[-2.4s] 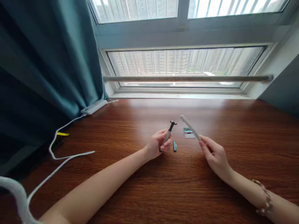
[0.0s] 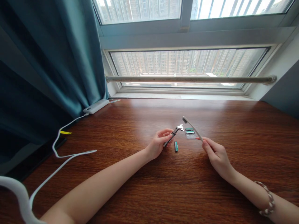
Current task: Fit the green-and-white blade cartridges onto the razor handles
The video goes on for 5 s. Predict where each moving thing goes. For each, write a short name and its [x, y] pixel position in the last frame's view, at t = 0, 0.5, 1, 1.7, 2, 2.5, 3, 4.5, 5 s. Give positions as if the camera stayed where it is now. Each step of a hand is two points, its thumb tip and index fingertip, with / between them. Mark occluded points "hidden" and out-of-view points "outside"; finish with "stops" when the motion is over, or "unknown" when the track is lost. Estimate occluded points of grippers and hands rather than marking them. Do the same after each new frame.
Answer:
grey and black razor handle: [171, 136] [172, 130] [171, 132] [171, 134] [164, 131] [161, 129] [162, 132] stops
white toothbrush: [197, 133] [198, 132] [196, 136] [194, 137] [196, 135] [197, 137] [196, 136] [168, 147] [168, 145]
green and black blade cartridge: [176, 147] [176, 147] [176, 147] [176, 147] [176, 147] [176, 147] [176, 147] [180, 142] [180, 137]
left hand: [172, 136]/[174, 134] [173, 135]/[173, 131] [175, 137]/[174, 132] [173, 134]/[176, 131] [167, 127]/[169, 129] [164, 127]/[163, 131] [163, 129]/[162, 127] [179, 140]/[179, 146] [177, 137]/[178, 145]
right hand: [204, 144]/[197, 139] [205, 144]/[199, 139] [203, 145]/[198, 138] [202, 145]/[198, 142] [203, 141]/[197, 140] [199, 143]/[199, 140] [200, 143]/[198, 141] [178, 149]/[180, 137] [181, 144]/[179, 134]

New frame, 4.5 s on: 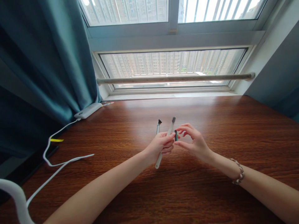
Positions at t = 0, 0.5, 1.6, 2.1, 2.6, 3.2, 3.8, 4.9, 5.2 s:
white toothbrush: [166, 141] [166, 140] [169, 135] [171, 136] [173, 137] [170, 137] stops
green and black blade cartridge: [176, 136] [176, 131] [185, 122] [184, 123] [184, 123] [185, 123] [185, 122] [196, 147] [196, 147]
right hand: [175, 143]/[176, 132] [177, 137]/[175, 129] [188, 125]/[182, 121] [188, 125]/[183, 121] [187, 126]/[183, 123] [190, 124]/[183, 122] [191, 123]/[183, 122] [190, 118]/[188, 118] [204, 158]/[193, 146]

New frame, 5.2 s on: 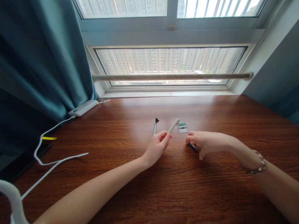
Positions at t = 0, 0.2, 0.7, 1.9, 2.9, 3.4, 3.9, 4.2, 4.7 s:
green and black blade cartridge: [193, 147] [193, 147] [201, 154] [176, 131] [178, 128] [173, 139] [178, 129] [182, 124] [185, 124]
left hand: [171, 135]/[172, 139] [171, 135]/[172, 139] [172, 136]/[170, 140] [171, 134]/[175, 141] [171, 134]/[175, 138] [171, 134]/[171, 139] [167, 130]/[174, 141] [167, 130]/[172, 141] [169, 132]/[172, 143]
right hand: [200, 157]/[189, 145] [196, 155]/[190, 148] [200, 152]/[198, 150] [178, 139]/[175, 126] [180, 133]/[177, 123] [175, 146]/[171, 132] [180, 135]/[175, 127] [187, 129]/[181, 122] [191, 125]/[184, 123]

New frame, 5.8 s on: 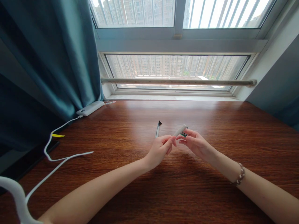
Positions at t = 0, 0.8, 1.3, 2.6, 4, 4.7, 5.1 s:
white toothbrush: [171, 139] [172, 142] [162, 136] [162, 145] [163, 139] [169, 138] [174, 145]
green and black blade cartridge: [183, 134] [184, 131] [186, 141] [184, 150] [182, 149] [186, 134] [187, 130]
left hand: [174, 138]/[176, 147] [175, 139]/[176, 149] [161, 132]/[170, 141] [178, 151]/[180, 146] [177, 143]/[177, 145] [173, 136]/[181, 144] [181, 144]/[182, 153]
right hand: [186, 138]/[179, 133] [188, 134]/[182, 130] [195, 145]/[178, 139] [195, 153]/[174, 150] [193, 138]/[190, 133] [188, 141]/[182, 128] [190, 133]/[184, 126]

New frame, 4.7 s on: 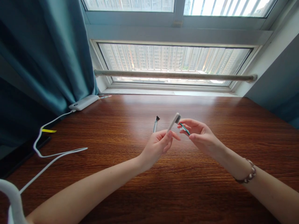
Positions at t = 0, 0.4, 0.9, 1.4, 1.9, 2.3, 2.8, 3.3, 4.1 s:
white toothbrush: [167, 134] [173, 141] [167, 134] [161, 134] [165, 133] [170, 134] [169, 135] [168, 133] [166, 131]
green and black blade cartridge: [185, 129] [187, 125] [188, 123] [175, 135] [178, 131] [181, 127] [182, 127] [183, 125] [181, 128]
left hand: [172, 131]/[180, 140] [180, 140]/[181, 149] [175, 134]/[176, 142] [172, 131]/[170, 139] [173, 130]/[177, 134] [175, 133]/[173, 142] [174, 133]/[172, 143] [173, 132]/[172, 141] [170, 129]/[171, 139]
right hand: [188, 136]/[182, 122] [190, 128]/[184, 121] [194, 126]/[183, 121] [178, 145]/[172, 128] [179, 136]/[176, 128] [183, 132]/[181, 124] [184, 132]/[183, 123] [186, 127]/[183, 123] [183, 135]/[183, 116]

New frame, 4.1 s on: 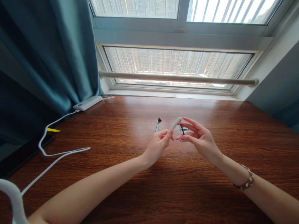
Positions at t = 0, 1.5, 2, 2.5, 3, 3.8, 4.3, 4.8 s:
white toothbrush: [168, 133] [171, 137] [169, 135] [169, 137] [166, 136] [166, 144] [166, 145] [164, 150]
green and black blade cartridge: [183, 130] [184, 129] [184, 128] [185, 127] [185, 126] [191, 123] [187, 126] [188, 121]
left hand: [172, 131]/[173, 141] [176, 134]/[176, 144] [174, 133]/[174, 142] [176, 134]/[174, 143] [173, 133]/[172, 141] [174, 139]/[171, 141] [169, 139]/[166, 141] [169, 144]/[169, 137]
right hand: [185, 137]/[185, 118] [186, 134]/[184, 127] [185, 131]/[183, 125] [191, 126]/[183, 122] [191, 125]/[184, 122] [189, 125]/[190, 117] [187, 130]/[184, 121] [193, 121]/[188, 118]

